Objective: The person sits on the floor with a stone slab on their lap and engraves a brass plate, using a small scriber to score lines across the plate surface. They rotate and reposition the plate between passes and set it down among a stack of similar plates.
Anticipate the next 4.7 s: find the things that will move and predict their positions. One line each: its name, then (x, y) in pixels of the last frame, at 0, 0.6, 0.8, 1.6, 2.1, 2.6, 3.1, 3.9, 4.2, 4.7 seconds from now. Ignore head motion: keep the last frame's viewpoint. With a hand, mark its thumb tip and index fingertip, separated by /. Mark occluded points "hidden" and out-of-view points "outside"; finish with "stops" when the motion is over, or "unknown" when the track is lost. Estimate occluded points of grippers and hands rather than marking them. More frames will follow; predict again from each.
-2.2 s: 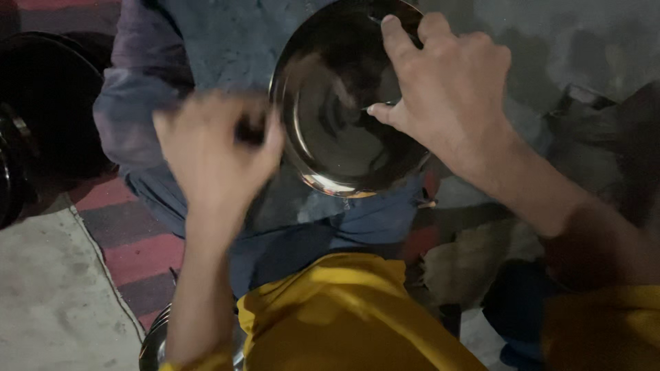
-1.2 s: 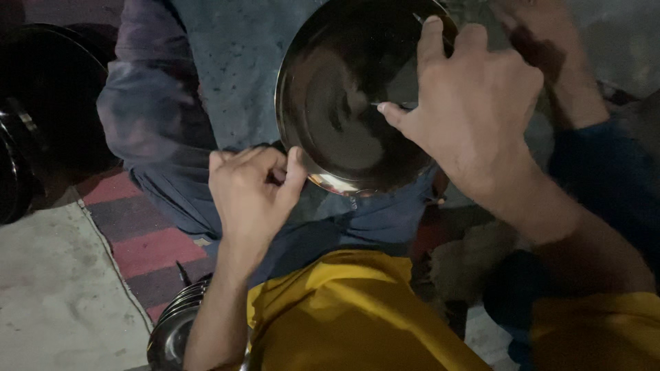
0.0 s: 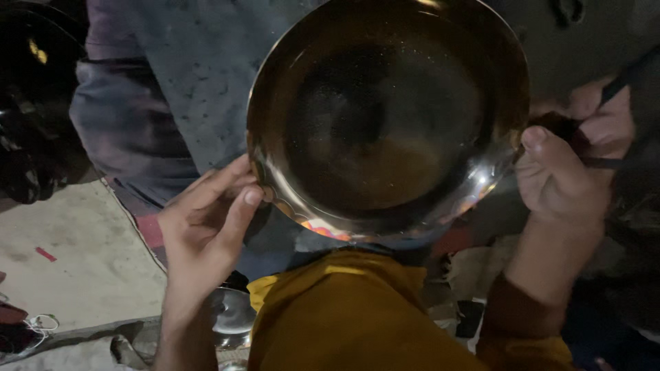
round brass plate: (388, 115) (412, 126) (427, 122) (413, 131) (362, 154) (368, 163) (393, 148) (285, 192) (164, 280) (216, 311)
metal divider scriber: (588, 134) (606, 140) (619, 137) (636, 147) (616, 160) (614, 163) (627, 167) (483, 204) (402, 230) (448, 195)
left hand: (254, 192)/(246, 154) (257, 205)/(249, 168) (258, 207)/(248, 172) (238, 240)/(223, 207) (218, 248)/(207, 214) (212, 258)/(205, 226) (206, 250)/(197, 222) (136, 207)/(130, 211) (72, 296)/(77, 292) (177, 289)/(172, 288)
right hand: (527, 127)/(563, 129) (566, 148)/(562, 137) (576, 162)/(579, 147) (577, 170)/(613, 133) (551, 155)/(602, 135) (551, 157)/(605, 131) (579, 178)/(613, 154) (444, 207)/(462, 194) (360, 259)/(383, 225) (404, 203)/(433, 176)

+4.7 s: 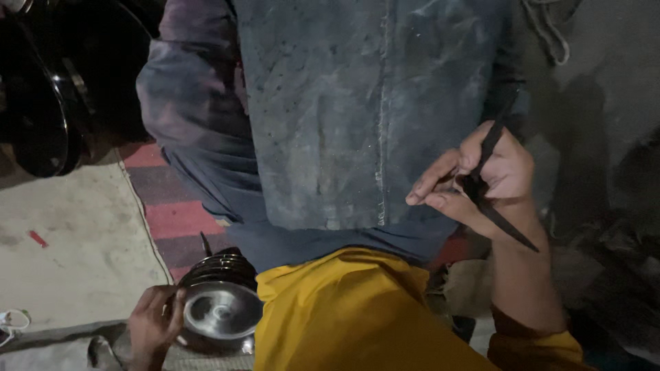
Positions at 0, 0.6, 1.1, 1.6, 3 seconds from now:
round brass plate: (93, 72) (106, 60) (144, 203) hidden (461, 68)
metal divider scriber: (474, 185) (496, 171) (492, 165) (483, 181) (535, 192)
left hand: (183, 286)/(177, 286) (133, 117)/(144, 117) (71, 255)/(65, 254) (100, 173)/(82, 156) (413, 147)/(340, 41)
right hand: (433, 194)/(463, 168) (454, 174)/(485, 153) (449, 163)/(480, 145) (439, 176)/(468, 158) (471, 177)/(548, 119)

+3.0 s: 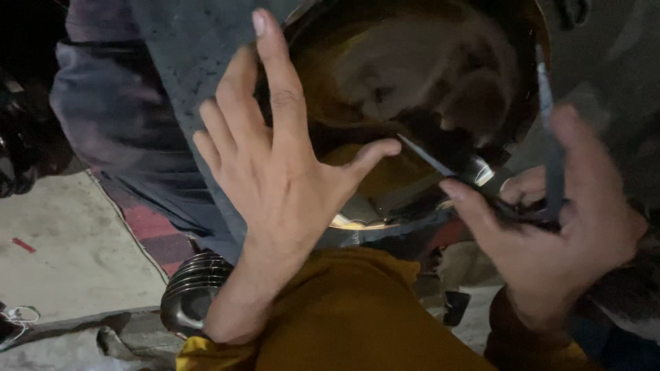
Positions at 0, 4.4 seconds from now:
round brass plate: (407, 103) (376, 129)
metal divider scriber: (526, 211) (425, 137)
right hand: (454, 186)/(548, 123) (413, 118)/(435, 2)

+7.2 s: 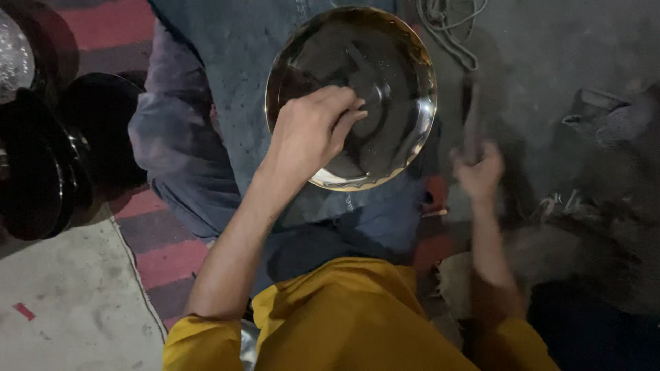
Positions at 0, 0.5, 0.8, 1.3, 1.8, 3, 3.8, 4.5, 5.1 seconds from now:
round brass plate: (351, 99) (351, 99) (313, 107) (182, 364) (199, 354) stops
round brass plate: (103, 129) (103, 129) (103, 129) (103, 129) (103, 129) (125, 168) (291, 93) (349, 87) (357, 94)
metal divider scriber: (363, 99) (149, 208) (52, 240) outside (85, 227) hidden (439, 133) (489, 115) (448, 152)
left hand: (362, 113)/(351, 108) (213, 161)/(197, 151) outside outside (123, 227)/(108, 226) (118, 207)/(132, 202) (198, 128)/(205, 128) (326, 124)/(296, 50) (341, 145)/(279, 59)
right hand: (454, 148)/(467, 138) (457, 110)/(447, 103) (386, 127)/(384, 107) (190, 329)/(171, 322) (195, 303)/(198, 293) (354, 269)/(341, 327) (416, 133)/(436, 107) (461, 136)/(499, 89) (404, 154)/(443, 95)

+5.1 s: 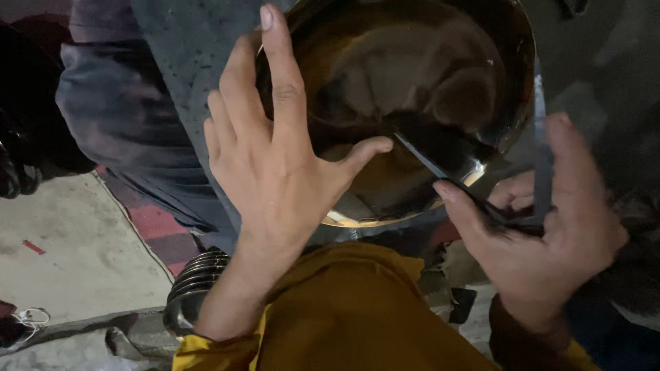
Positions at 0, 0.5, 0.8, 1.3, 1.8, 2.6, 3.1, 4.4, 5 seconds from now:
round brass plate: (400, 101) (401, 95) (401, 95) (401, 94) (383, 102) (383, 102) (383, 102) (383, 102) (353, 115)
metal divider scriber: (521, 218) (504, 208) (501, 201) (494, 209) (413, 166) (397, 141) (399, 138) (407, 137) (387, 130)
left hand: (363, 159)/(268, 46) (370, 150)/(269, 45) (371, 147)/(270, 41) (366, 147)/(269, 33) (382, 153)/(388, 121) (390, 143)/(382, 140) (389, 140)/(386, 132) (391, 136)/(386, 128) (269, 32)/outside
right hand: (450, 189)/(545, 130) (440, 179)/(517, 104) (442, 179)/(513, 103) (432, 180)/(502, 96) (412, 162)/(448, 84) (521, 112)/(518, 121) (523, 125)/(522, 113) (458, 204)/(550, 143) (395, 135)/(327, 43)

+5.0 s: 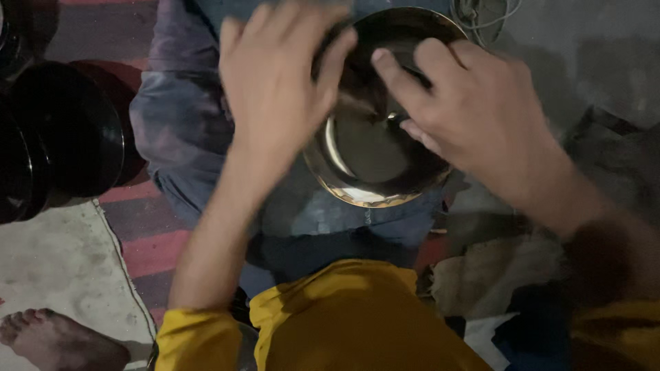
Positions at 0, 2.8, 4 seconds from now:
round brass plate: (384, 108) (384, 112) (208, 322)
metal divider scriber: (410, 111) (413, 119) (505, 127)
left hand: (350, 47)/(350, 29) (344, 34)/(343, 25) (56, 306)/(32, 293)
right hand: (411, 121)/(380, 55) (404, 121)/(426, 39) (470, 126)/(499, 122)

